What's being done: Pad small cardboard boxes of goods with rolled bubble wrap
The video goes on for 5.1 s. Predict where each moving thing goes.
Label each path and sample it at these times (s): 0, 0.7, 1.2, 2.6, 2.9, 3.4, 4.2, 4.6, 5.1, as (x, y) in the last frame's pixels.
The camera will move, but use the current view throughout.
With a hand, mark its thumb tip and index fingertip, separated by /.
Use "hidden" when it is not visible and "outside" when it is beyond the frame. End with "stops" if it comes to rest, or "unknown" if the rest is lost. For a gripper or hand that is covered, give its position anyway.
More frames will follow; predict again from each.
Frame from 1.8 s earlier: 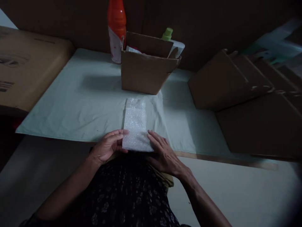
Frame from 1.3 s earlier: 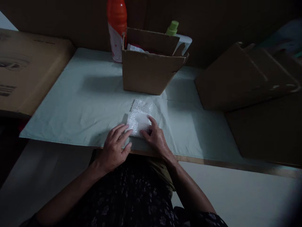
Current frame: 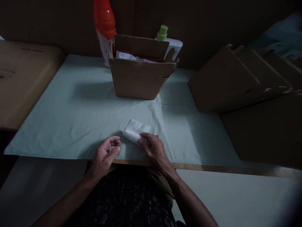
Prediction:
bubble wrap roll: (136, 131) (133, 137) (142, 145) (199, 98) (131, 103) (132, 107) (136, 110) stops
small cardboard box with snack packets: (140, 69) (140, 69) (140, 69) (145, 112) (142, 112) (138, 109) (140, 108) (139, 107) (218, 130)
left hand: (121, 144)/(120, 137) (134, 144)/(132, 132) (135, 150)/(142, 142) (123, 130)/(133, 130) (122, 132)/(133, 130) (123, 130)/(134, 127) (112, 119)/(109, 104) (109, 120)/(108, 110) (174, 124)/(174, 117)
right hand: (140, 139)/(138, 135) (143, 145)/(143, 132) (147, 152)/(143, 141) (213, 102)/(210, 105) (146, 105)/(144, 102) (145, 107)/(139, 104) (161, 133)/(163, 120) (163, 133)/(164, 125) (229, 162)/(230, 160)

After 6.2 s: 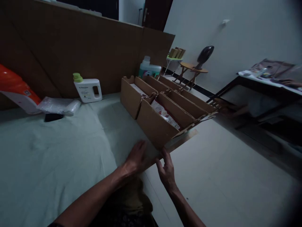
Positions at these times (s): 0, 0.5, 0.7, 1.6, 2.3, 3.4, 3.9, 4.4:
left hand: (146, 157)/(148, 142) (125, 191)/(129, 177) (86, 172)/(88, 158) (84, 196)/(79, 180) (84, 197)/(80, 182) (81, 203)/(79, 188) (73, 183)/(78, 171) (90, 135)/(90, 129)
right hand: (157, 157)/(161, 146) (139, 171)/(136, 162) (130, 181)/(127, 171) (130, 179)/(125, 174) (130, 180)/(125, 175) (186, 133)/(179, 125) unknown

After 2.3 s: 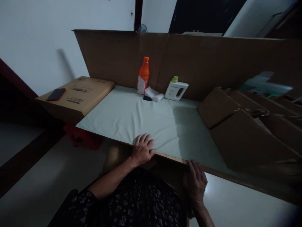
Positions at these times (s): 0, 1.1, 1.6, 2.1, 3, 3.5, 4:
bubble wrap roll: hidden hidden hidden (217, 116) (157, 91) stops
left hand: (154, 150)/(154, 141) (153, 151)/(154, 143) (153, 138)/(154, 135) (165, 121)/(166, 117) stops
right hand: (187, 172)/(189, 161) outside unknown

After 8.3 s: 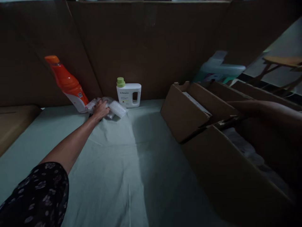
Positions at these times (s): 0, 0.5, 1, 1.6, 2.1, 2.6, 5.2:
bubble wrap roll: hidden hidden (160, 58) (97, 99) stops
left hand: (108, 107)/(106, 102) (99, 122)/(92, 109) (112, 135)/(108, 124) (112, 137)/(108, 126) unknown

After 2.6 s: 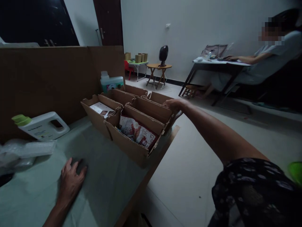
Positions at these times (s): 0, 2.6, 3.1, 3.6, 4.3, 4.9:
flat bubble wrap sheet: hidden (99, 160) (97, 165) (100, 154) (59, 178) (27, 189)
left hand: (84, 165)/(82, 161) (79, 173)/(83, 163) (79, 173)/(83, 164) (79, 169)/(83, 161) (20, 205)/(24, 196) outside

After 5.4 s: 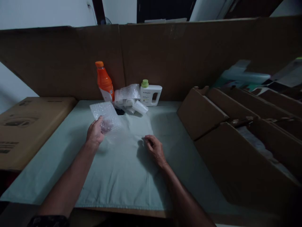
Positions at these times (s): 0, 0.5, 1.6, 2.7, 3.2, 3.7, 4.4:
small cardboard box with snack packets: (245, 164) (245, 164) (245, 164) (135, 166) (106, 150) (103, 151) (123, 144)
flat bubble wrap sheet: (107, 118) (116, 116) stops
right hand: (146, 141)/(143, 139) (146, 141)/(142, 141) (251, 159)/(259, 151) (172, 190)/(160, 174) (188, 135)/(200, 119) (226, 128)/(228, 124) (144, 166)/(144, 142)

